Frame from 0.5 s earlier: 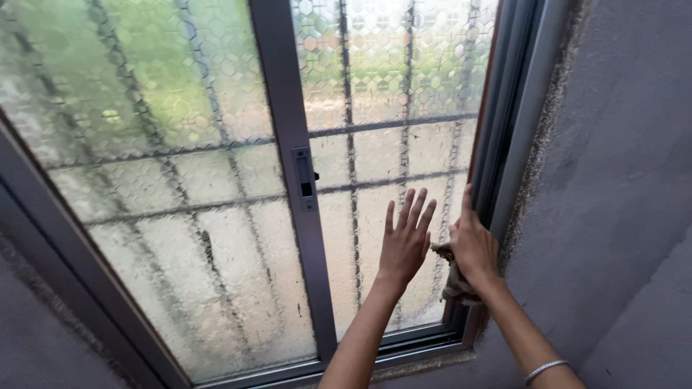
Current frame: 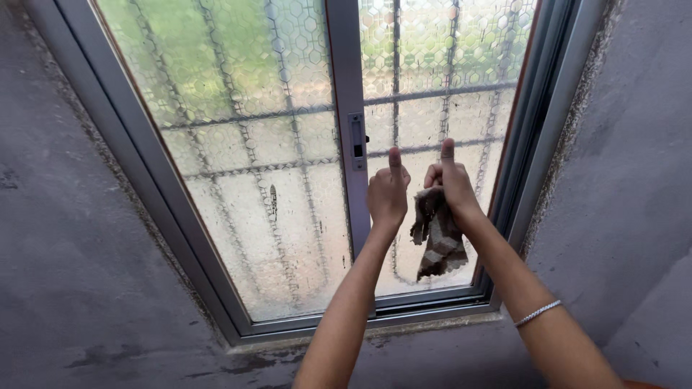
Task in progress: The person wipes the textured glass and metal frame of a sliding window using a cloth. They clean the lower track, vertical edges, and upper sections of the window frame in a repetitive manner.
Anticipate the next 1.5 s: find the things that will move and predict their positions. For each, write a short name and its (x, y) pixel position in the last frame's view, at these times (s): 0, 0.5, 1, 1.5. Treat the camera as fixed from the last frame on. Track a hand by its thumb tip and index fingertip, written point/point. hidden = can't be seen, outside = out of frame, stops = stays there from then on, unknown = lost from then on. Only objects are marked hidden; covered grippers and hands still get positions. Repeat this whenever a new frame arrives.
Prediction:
brown patterned cloth: (438, 236) (424, 231) (439, 232) (447, 240)
left hand: (394, 152)/(400, 194) (362, 151)/(378, 193) (379, 157)/(391, 197) (405, 166)/(412, 203)
right hand: (453, 145)/(431, 191) (429, 136)/(412, 185) (445, 143)/(428, 190) (450, 156)/(433, 199)

